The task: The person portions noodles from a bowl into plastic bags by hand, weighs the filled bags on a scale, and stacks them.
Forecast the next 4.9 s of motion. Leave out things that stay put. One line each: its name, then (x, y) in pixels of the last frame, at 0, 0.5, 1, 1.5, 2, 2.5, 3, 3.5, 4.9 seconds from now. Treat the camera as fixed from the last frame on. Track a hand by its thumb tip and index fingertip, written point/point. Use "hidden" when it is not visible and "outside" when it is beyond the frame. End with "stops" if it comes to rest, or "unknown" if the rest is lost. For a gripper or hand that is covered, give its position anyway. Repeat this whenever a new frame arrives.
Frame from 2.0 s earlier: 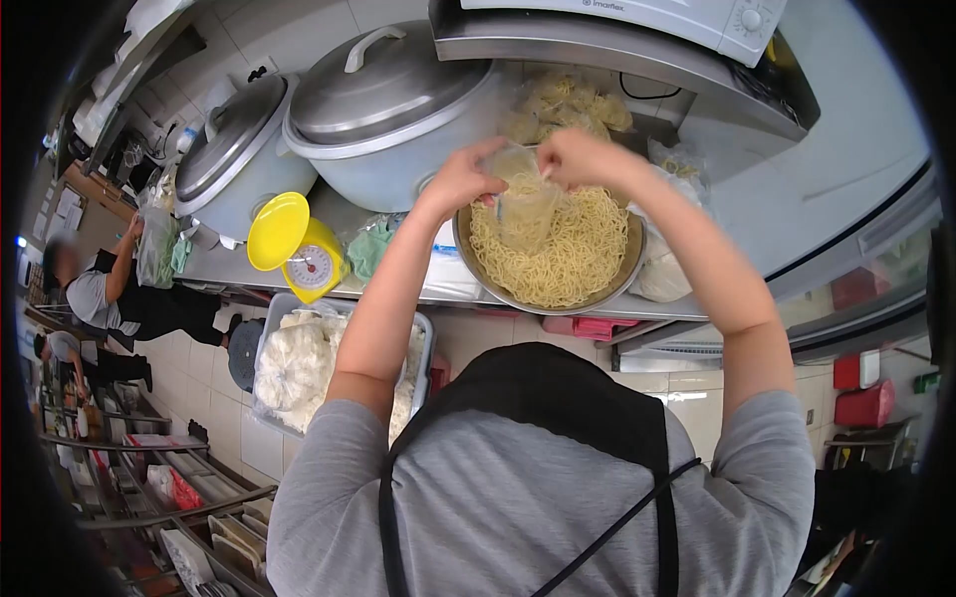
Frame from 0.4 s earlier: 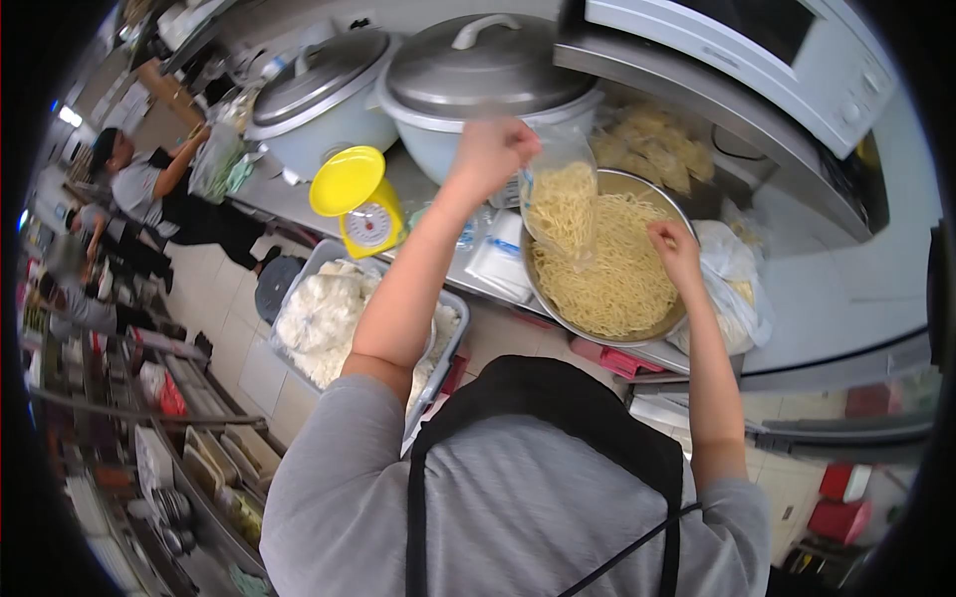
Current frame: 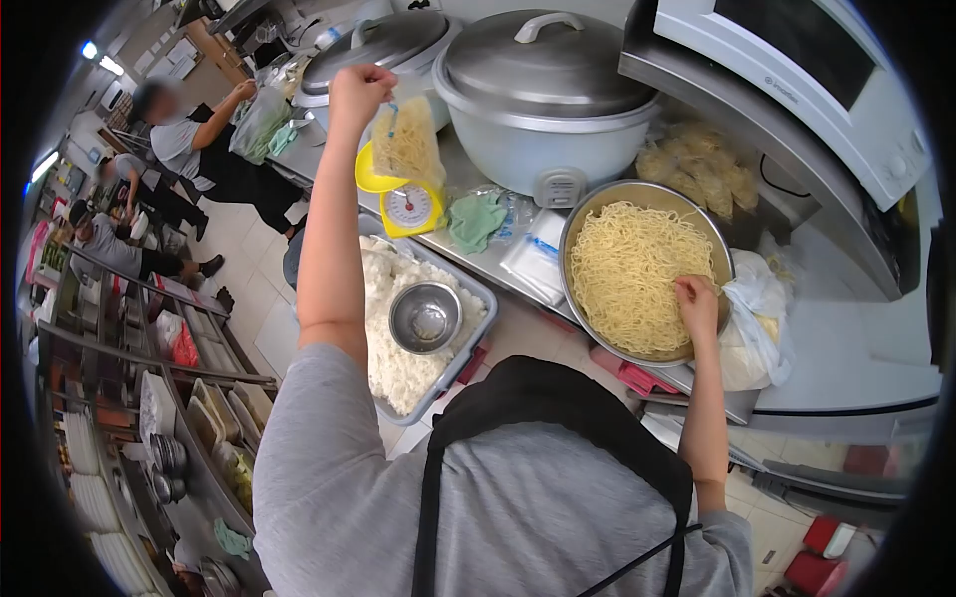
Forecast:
clear plastic noodle bag: (406, 137) (379, 142) (378, 142) (373, 146) (369, 148) (354, 159) (381, 145) (551, 181) hidden
left hand: (391, 79)/(390, 79) (356, 104)/(353, 104) (371, 109)/(349, 108) (364, 140)/(356, 113) (346, 118)/(344, 122) (344, 142)/(333, 122) (366, 125)/(364, 117) (535, 95)/(546, 99) (550, 260)/(553, 240)
right hand: (679, 287)/(681, 282) (676, 288)/(679, 283) (676, 289)/(678, 283) (674, 289)/(676, 282) (673, 287)/(676, 281) (673, 287)/(676, 282) (675, 286)/(678, 279) (682, 312)/(684, 307) (681, 310)/(685, 305)

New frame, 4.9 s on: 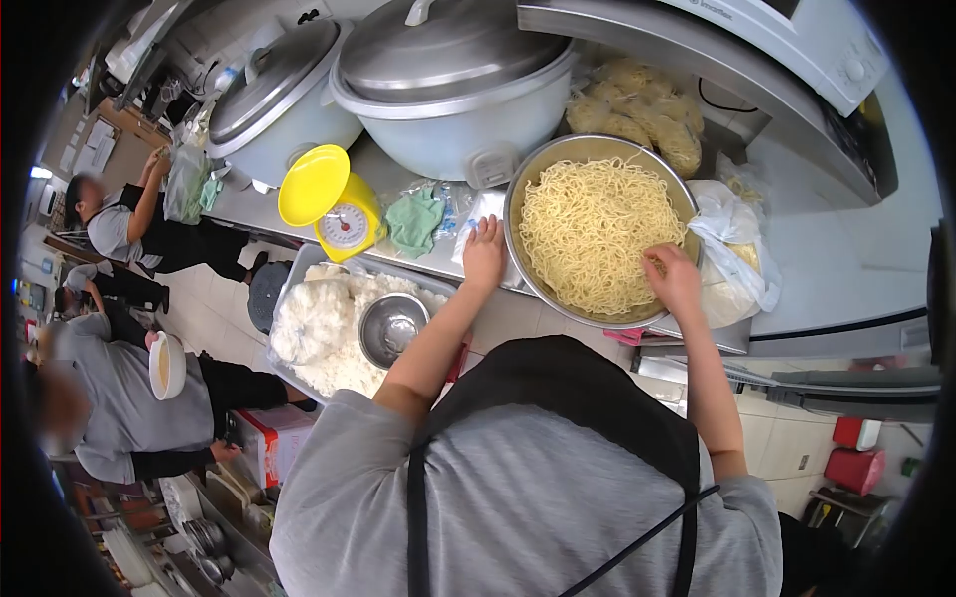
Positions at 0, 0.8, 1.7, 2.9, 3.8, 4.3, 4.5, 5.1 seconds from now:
clear plastic noodle bag: (485, 224) (431, 202) (375, 209) (403, 198) (368, 234) (451, 197) (476, 180) (569, 142)
handful of yellow noodles: hidden hidden hidden (585, 225) (641, 154) (592, 220) (604, 202) outside
left hand: (500, 242)/(498, 220) (418, 190)/(419, 191) (307, 189)/(308, 181) (397, 221)/(387, 208) (352, 249)/(348, 247) (417, 201)/(418, 196) (447, 181)/(447, 177) (550, 125)/(550, 115)
right hand: (650, 262)/(652, 256) (439, 226)/(424, 203) (464, 230)/(464, 217) (588, 244)/(578, 213) (666, 137)/(643, 104) (590, 234)/(574, 194) (607, 220)/(606, 177) unknown

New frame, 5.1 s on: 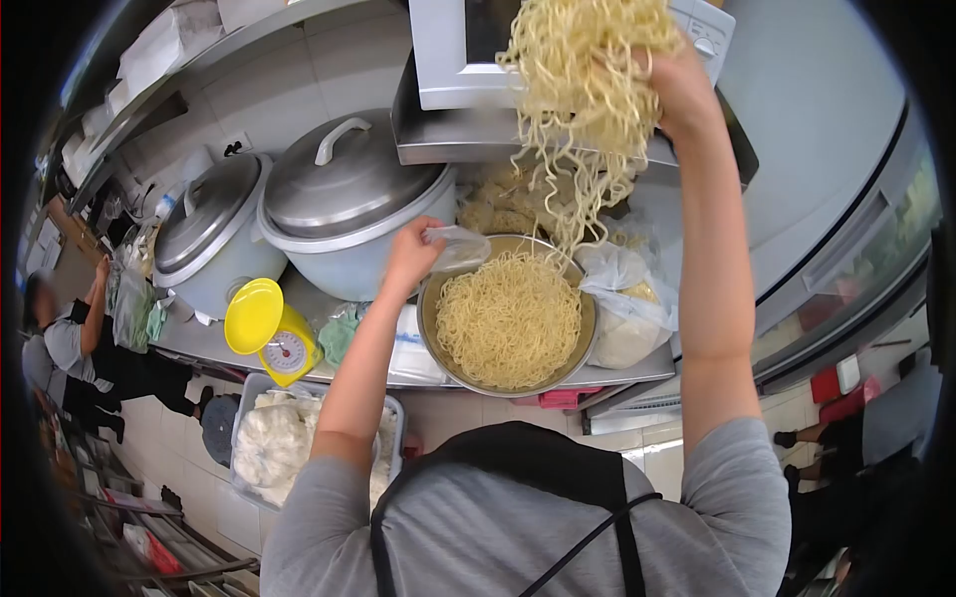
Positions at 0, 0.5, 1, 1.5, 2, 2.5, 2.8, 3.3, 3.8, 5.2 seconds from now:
clear plastic noodle bag: (457, 248) (496, 196) (509, 246) (488, 305) (478, 304) (480, 310) (475, 309) (478, 297) (476, 301) (237, 297)
handful of yellow noodles: (586, 75) (530, 262) (507, 250) hidden hidden hidden hidden hidden hidden hidden
left hand: (438, 238)/(437, 229) (511, 220)/(521, 220) (545, 281)/(552, 271) (467, 256)/(471, 240) (439, 288)/(451, 268) (463, 291)/(472, 254) (451, 284)/(457, 246) (454, 284)/(457, 246) (456, 287)/(457, 247) (214, 274)/(213, 281)
right hand: (605, 58)/(597, 23) (536, 241)/(520, 232) (503, 243)/(500, 233) (483, 293)/(478, 267) (506, 285)/(493, 264) (457, 303)/(453, 298) (469, 285)/(471, 268) (495, 220)/(485, 194) (503, 274)/(486, 269) (521, 336)/(521, 331)

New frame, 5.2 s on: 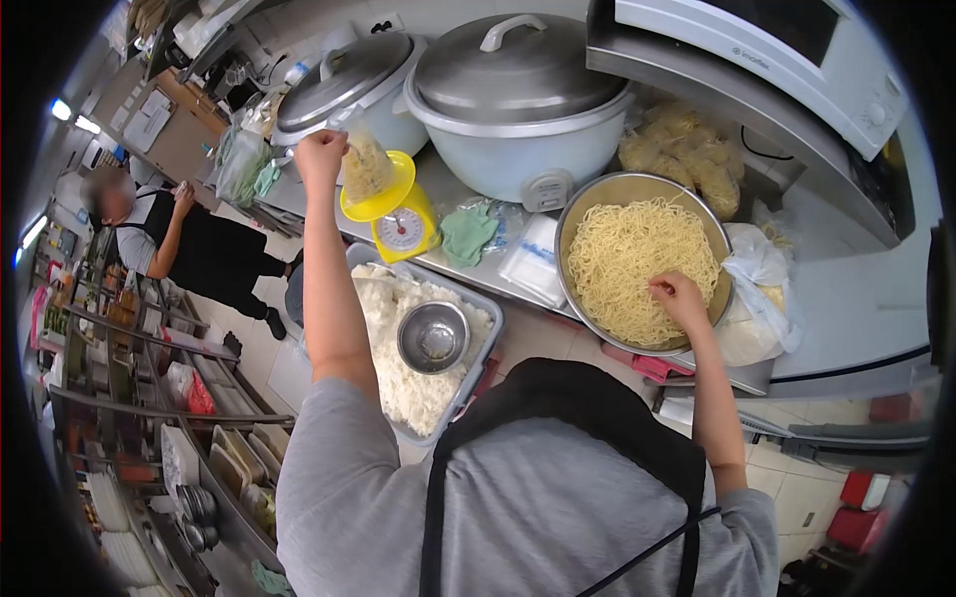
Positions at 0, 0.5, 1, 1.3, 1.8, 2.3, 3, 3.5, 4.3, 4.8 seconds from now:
clear plastic noodle bag: (364, 161) (363, 174) (366, 177) (367, 181) (371, 189) (438, 187) (678, 143) stops
clear plastic noodle bag: hidden hidden hidden hidden hidden hidden hidden (539, 255) (499, 233) (452, 203)
left hand: (343, 134)/(341, 141) (329, 149)/(327, 157) (326, 154)/(322, 161) unknown

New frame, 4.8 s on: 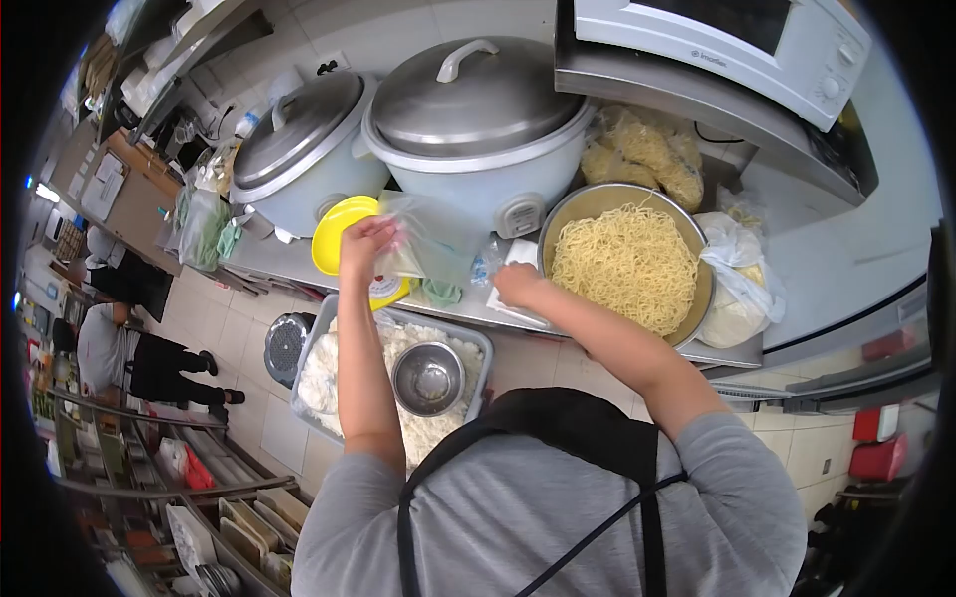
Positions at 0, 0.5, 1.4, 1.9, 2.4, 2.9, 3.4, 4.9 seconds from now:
clear plastic noodle bag: (430, 243) (550, 278) (396, 285) (415, 268) (402, 278) (404, 274) (415, 275) (447, 258)
handful of yellow noodles: hidden hidden (649, 234) (729, 157) (691, 192) (656, 228) (624, 274) (640, 285)
left hand: (396, 226)/(400, 223) (544, 263)/(529, 270) (368, 287)/(364, 293) (398, 278)/(391, 280) (377, 282)/(376, 278) (379, 280)/(380, 275) (392, 284)/(393, 276) (417, 270)/(420, 262)
right hand: (511, 299)/(510, 292) (575, 283)/(588, 283) (661, 239)/(645, 211) (737, 110)/(724, 82) (711, 147)/(686, 120) (680, 203)/(658, 183) (637, 290)/(618, 271) (639, 312)/(626, 273)

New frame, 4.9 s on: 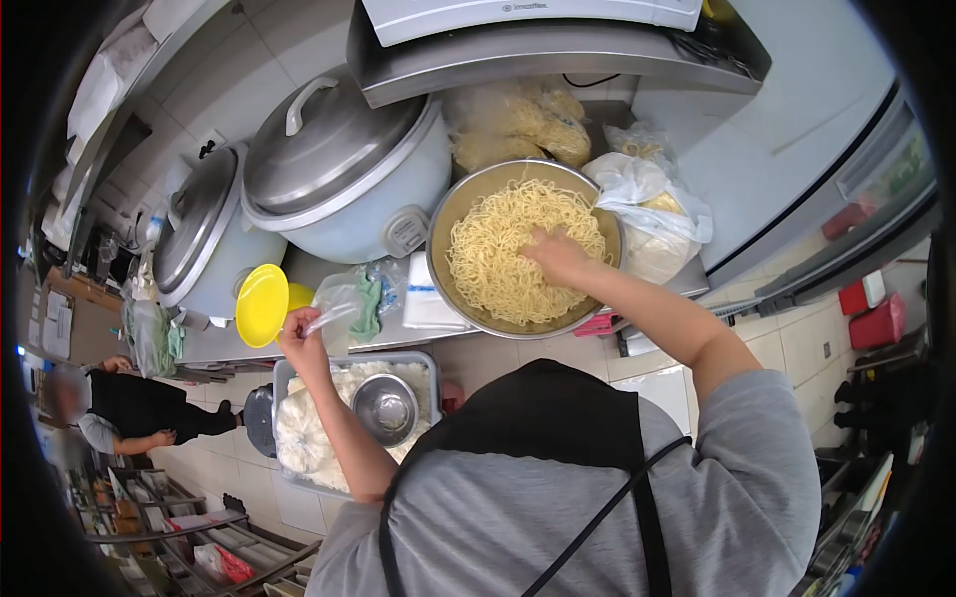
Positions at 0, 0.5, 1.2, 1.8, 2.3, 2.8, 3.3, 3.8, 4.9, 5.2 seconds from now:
clear plastic noodle bag: (338, 301) (388, 257) (530, 149) (524, 170) (502, 228) (501, 229) (488, 232) (473, 229) (482, 233) (485, 230)
handful of yellow noodles: (541, 257) (573, 54) (528, 206) (516, 176) hidden hidden hidden hidden hidden hidden
left hand: (316, 322)/(314, 315) (355, 267)/(356, 257) (512, 155)/(527, 147) (567, 203)/(570, 199) (476, 180)/(473, 165) (461, 212)/(473, 192) (460, 209)/(461, 173) (450, 199)/(445, 169) stops
right hand: (549, 284)/(522, 251) (574, 22)/outside (530, 202)/(516, 181) (500, 173)/(497, 167) (500, 222)/(495, 192) (521, 182)/(509, 168) (460, 202)/(455, 190) (493, 232)/(498, 212) (496, 214)/(486, 192) (491, 134)/(487, 132)

